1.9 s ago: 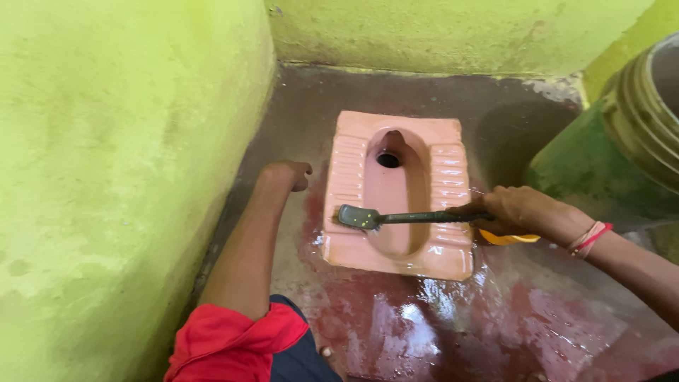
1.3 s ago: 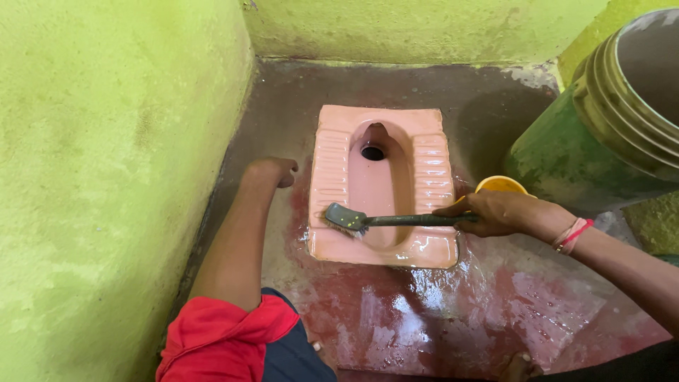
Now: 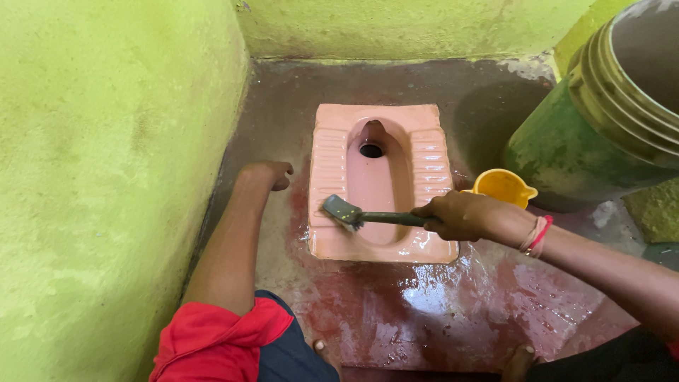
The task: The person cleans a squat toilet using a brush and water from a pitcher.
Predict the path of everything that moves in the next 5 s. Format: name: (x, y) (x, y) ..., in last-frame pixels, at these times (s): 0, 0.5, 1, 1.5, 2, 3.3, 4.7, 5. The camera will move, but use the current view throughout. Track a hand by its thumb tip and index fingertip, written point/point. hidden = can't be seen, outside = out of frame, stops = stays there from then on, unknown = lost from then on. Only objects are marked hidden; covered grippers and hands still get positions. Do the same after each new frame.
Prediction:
dark green toilet brush: (388, 218) (377, 225) (402, 231) (397, 219) (382, 201) (405, 240) (390, 216) (384, 194)
left hand: (274, 187)/(287, 172) (281, 184)/(293, 169) (285, 183)/(299, 169) (291, 179)/(306, 166) (303, 181)/(309, 173) (309, 177)/(306, 173) (295, 185)/(309, 169) (291, 182)/(309, 166)
right hand: (428, 224)/(411, 214) (422, 249)/(407, 228) (457, 247)/(432, 226) (433, 236)/(413, 217) (417, 228)/(403, 209) (449, 273)/(429, 249) (425, 246)/(412, 226) (417, 222)/(407, 207)

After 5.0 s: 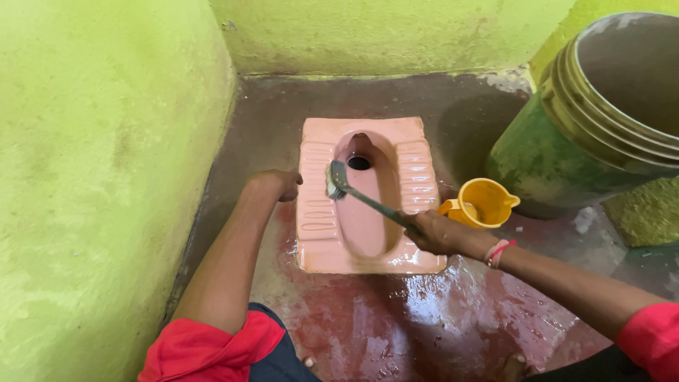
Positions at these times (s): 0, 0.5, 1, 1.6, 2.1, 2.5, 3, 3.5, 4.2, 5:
dark green toilet brush: (373, 204) (376, 208) (388, 240) (372, 201) (386, 239) (383, 239) (378, 225) (378, 225) (378, 233) (375, 216)
left hand: (281, 194)/(298, 178) (287, 190)/(300, 175) (286, 189)/(300, 174) (296, 190)/(301, 179) (279, 192)/(292, 183) (289, 187)/(296, 176) (283, 192)/(297, 180) (280, 192)/(297, 178) (287, 192)/(299, 177) (296, 191)/(302, 181)
right hand: (406, 231)/(397, 216) (413, 233)/(397, 211) (431, 268)/(411, 247) (409, 229)/(394, 209) (427, 271)/(403, 242) (423, 272)/(404, 245) (417, 261)/(400, 233) (414, 261)/(400, 235) (418, 268)/(402, 242) (414, 249)/(401, 233)

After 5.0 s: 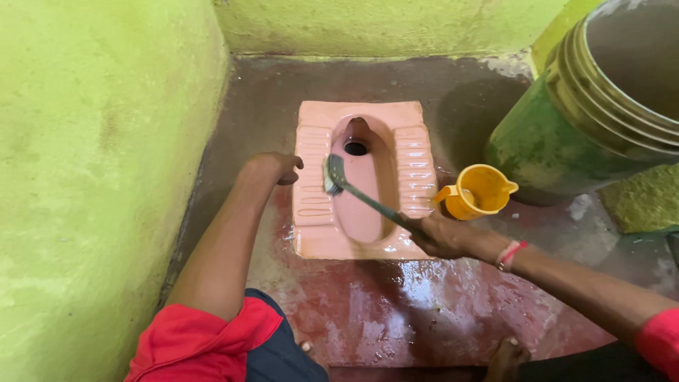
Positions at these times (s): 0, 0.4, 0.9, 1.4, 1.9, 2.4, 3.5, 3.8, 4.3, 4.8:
dark green toilet brush: (372, 204) (370, 205) (369, 184) (373, 212) (358, 166) (354, 213) (363, 196) (371, 211) (336, 192) (349, 230)
left hand: (290, 178)/(296, 168) (306, 168)/(292, 180) (289, 182)/(297, 172) (288, 181)/(294, 173) (279, 182)/(296, 167) (282, 179)/(295, 164) (272, 178)/(292, 166) (279, 182)/(295, 166) (284, 181)/(290, 170) (272, 180)/(290, 163)
right hand: (412, 237)/(399, 221) (413, 235)/(393, 211) (402, 214)/(388, 193) (419, 242)/(398, 218) (387, 199)/(375, 176) (411, 236)/(389, 215) (417, 224)/(394, 200) (427, 241)/(403, 216) (374, 232)/(363, 204) (392, 267)/(385, 243)

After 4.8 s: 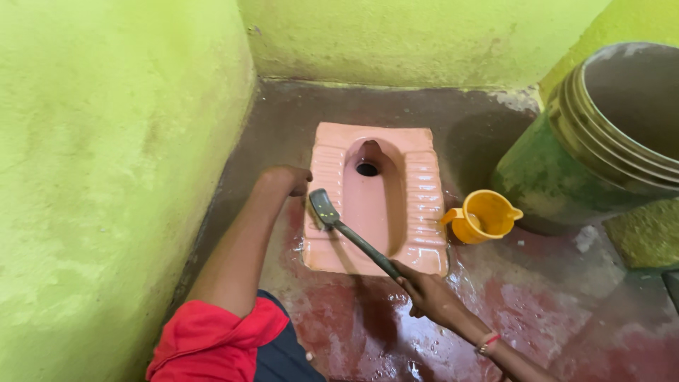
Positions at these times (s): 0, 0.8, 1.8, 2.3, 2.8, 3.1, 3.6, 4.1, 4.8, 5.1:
dark green toilet brush: (362, 244) (341, 205) (366, 214) (333, 209) (378, 216) (340, 192) (374, 223) (352, 207) (387, 229) (381, 229)
left hand: (291, 192)/(309, 178) (294, 192)/(303, 183) (288, 194)/(292, 191) (294, 197)/(297, 191) (290, 193)/(301, 182) (288, 190)/(305, 174) (297, 183)/(316, 162) (308, 190)/(309, 171) (295, 186)/(311, 173) (296, 188)/(315, 174)
right hand: (401, 284)/(396, 260) (361, 245)/(363, 226) (398, 232)/(396, 220) (361, 238)/(359, 219) (412, 236)/(408, 224) (368, 223)/(368, 207) (411, 249)/(404, 234) (379, 224)/(380, 220) (427, 253)/(418, 225) (416, 244)/(410, 235)

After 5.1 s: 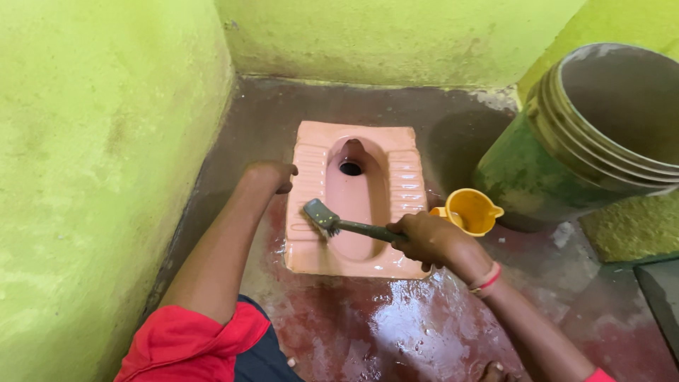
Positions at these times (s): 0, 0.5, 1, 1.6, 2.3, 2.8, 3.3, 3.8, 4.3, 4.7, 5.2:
dark green toilet brush: (361, 228) (330, 192) (354, 233) (333, 207) (350, 202) (380, 203) (388, 214) (378, 190) (373, 187) (351, 191) (364, 195)
left hand: (274, 188)/(294, 173) (272, 187)/(290, 174) (270, 191)/(288, 177) (270, 193)/(288, 180) (275, 193)/(295, 173) (276, 188)/(288, 173) (280, 194)/(291, 177) (273, 193)/(293, 175) (272, 192)/(288, 173) (280, 196)/(291, 183) (293, 187)/(310, 174)
right hand: (395, 242)/(389, 234) (349, 222)/(354, 215) (383, 256)/(389, 257) (360, 235)/(362, 224) (391, 210)/(378, 200) (434, 215)/(415, 202) (431, 207)/(416, 208) (425, 190)/(409, 179) (422, 187)/(407, 178) (394, 195)/(378, 185) (417, 199)/(400, 187)

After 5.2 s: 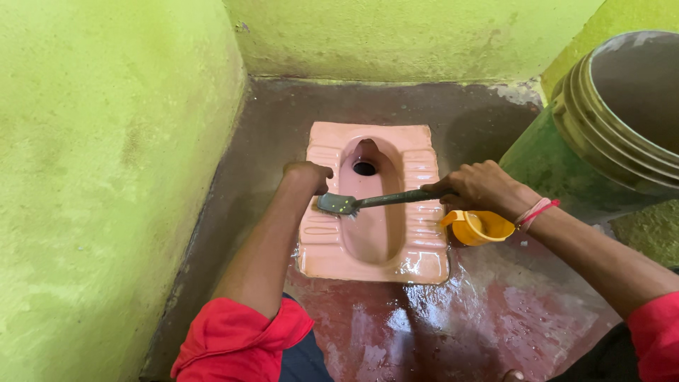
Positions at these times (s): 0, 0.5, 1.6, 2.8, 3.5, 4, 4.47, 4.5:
dark green toilet brush: (386, 198) (363, 193) (369, 203) (363, 208) (368, 208) (382, 223) (367, 193) (365, 189)
left hand: (313, 190)/(330, 175) (297, 190)/(313, 174) (301, 200)/(308, 186) (284, 201)/(301, 186) (271, 204)/(285, 185) (291, 197)/(310, 181) stops
right hand: (443, 203)/(425, 189) (410, 195)/(393, 187) (415, 220)/(401, 204) (413, 224)/(399, 209) (416, 220)/(407, 212) (414, 243)/(417, 243) (385, 219)/(390, 215) (382, 216)/(388, 212)

